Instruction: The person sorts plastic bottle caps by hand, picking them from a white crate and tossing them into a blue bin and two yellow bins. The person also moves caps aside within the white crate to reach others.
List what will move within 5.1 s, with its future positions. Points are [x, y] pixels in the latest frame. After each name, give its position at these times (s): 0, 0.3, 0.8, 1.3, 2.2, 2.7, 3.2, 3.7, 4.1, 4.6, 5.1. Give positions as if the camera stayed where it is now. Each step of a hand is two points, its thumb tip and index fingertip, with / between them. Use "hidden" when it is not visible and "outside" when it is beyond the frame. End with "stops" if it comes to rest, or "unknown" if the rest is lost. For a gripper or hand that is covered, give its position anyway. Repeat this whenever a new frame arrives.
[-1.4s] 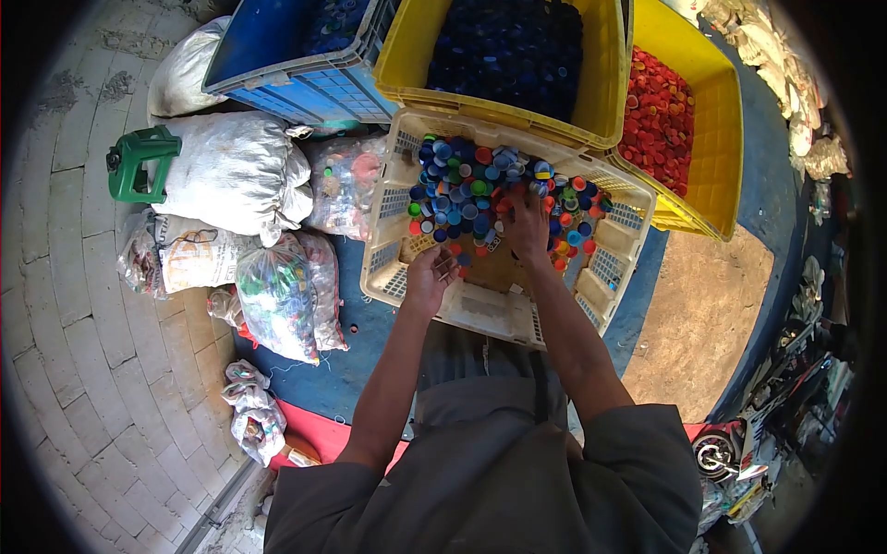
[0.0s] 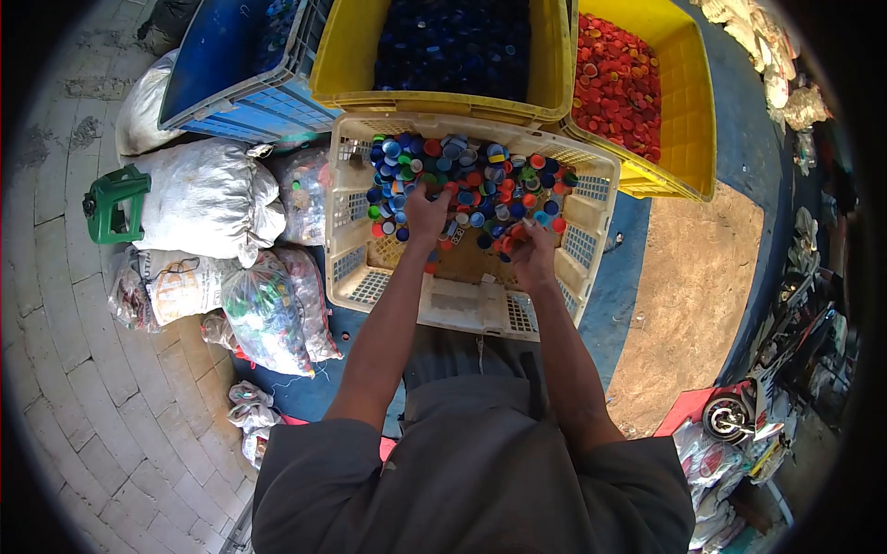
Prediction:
handful of red bottle caps: [432, 205] [424, 227] [423, 265] [442, 243] [445, 237] [430, 261] [437, 292] [444, 298] [439, 270] [434, 241] [651, 122]
handful of red-orange bottle caps: [516, 237] [502, 237] [498, 232] [493, 228] [514, 249] [499, 249] [473, 267] [470, 263] [487, 273] [499, 246] hidden
left hand: [450, 191]/[444, 187] [423, 223]/[422, 207] [423, 243]/[419, 246] [450, 223]/[445, 223] [459, 207]/[456, 188] [422, 249]/[439, 242] [441, 253]/[455, 272] [440, 255]/[462, 274] [432, 239]/[456, 249] [436, 217]/[450, 222] [636, 84]/[649, 115]
right hand: [528, 224]/[521, 222] [495, 217]/[495, 212] [473, 207]/[473, 185] [490, 221]/[489, 209] [527, 252]/[513, 230] [495, 246]/[492, 231] [464, 274]/[465, 246] [459, 273]/[464, 237] [488, 251]/[479, 230] [535, 231]/[506, 221] [681, 191]/[659, 163]

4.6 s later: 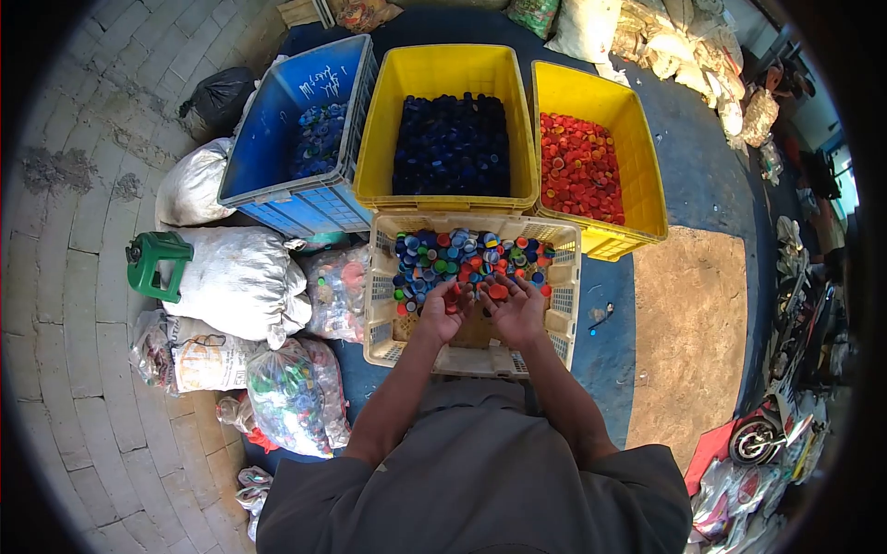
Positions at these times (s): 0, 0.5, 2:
handful of red bottle caps: [452, 296] [579, 186] hidden
left hand: [453, 279]/[462, 282] [564, 165]/[579, 182] [404, 318]/[412, 322]
right hand: [520, 278]/[500, 275] [613, 225]/[597, 213] [445, 277]/[454, 261]

